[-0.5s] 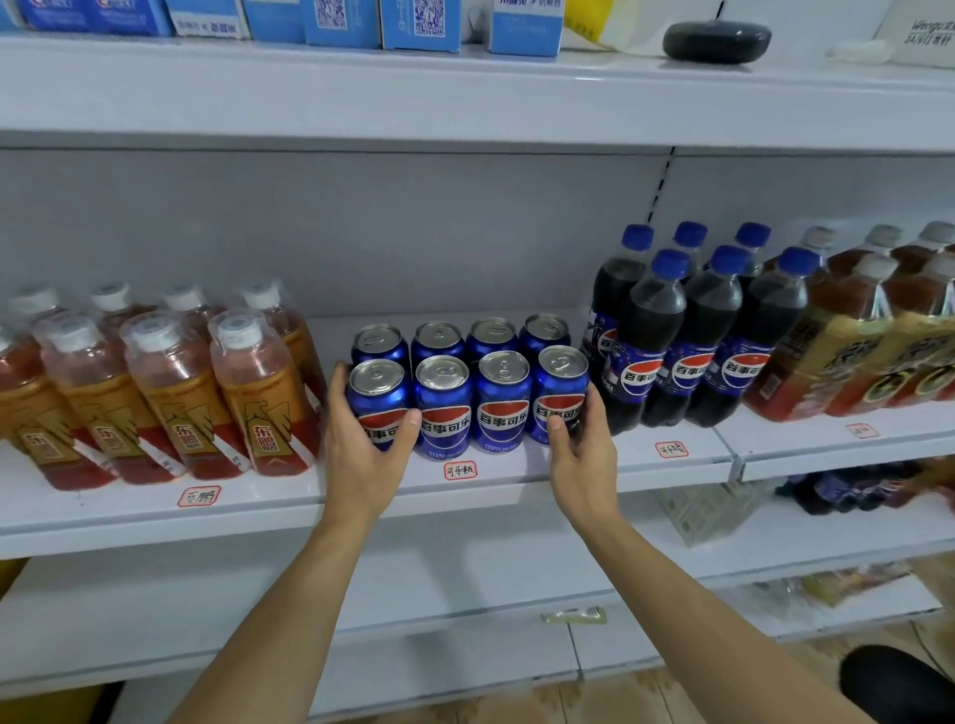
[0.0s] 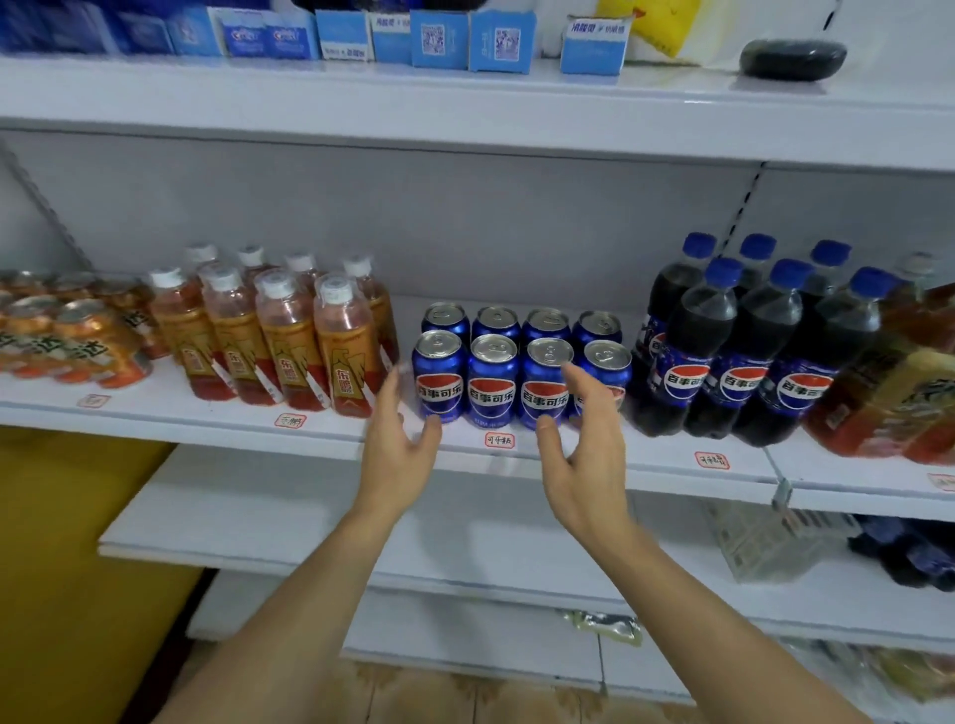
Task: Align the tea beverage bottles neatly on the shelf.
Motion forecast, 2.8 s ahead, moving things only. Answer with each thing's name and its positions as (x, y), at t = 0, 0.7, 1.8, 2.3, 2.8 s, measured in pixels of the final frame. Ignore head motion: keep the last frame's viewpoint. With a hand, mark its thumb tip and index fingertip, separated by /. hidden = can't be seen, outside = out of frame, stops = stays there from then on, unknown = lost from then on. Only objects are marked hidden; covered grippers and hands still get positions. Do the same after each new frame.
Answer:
row of four orange tea bottles: (269, 340) (269, 340) (282, 346) (275, 344) (248, 339)
left hand: (437, 414)/(411, 362) (159, 353)/(114, 313) (230, 374)/(220, 335) (227, 373)/(215, 336) (130, 414)/(122, 373)
right hand: (545, 417)/(567, 366) (332, 368)/(359, 293) (357, 399)/(377, 357) (349, 396)/(375, 353) (262, 425)/(274, 370)

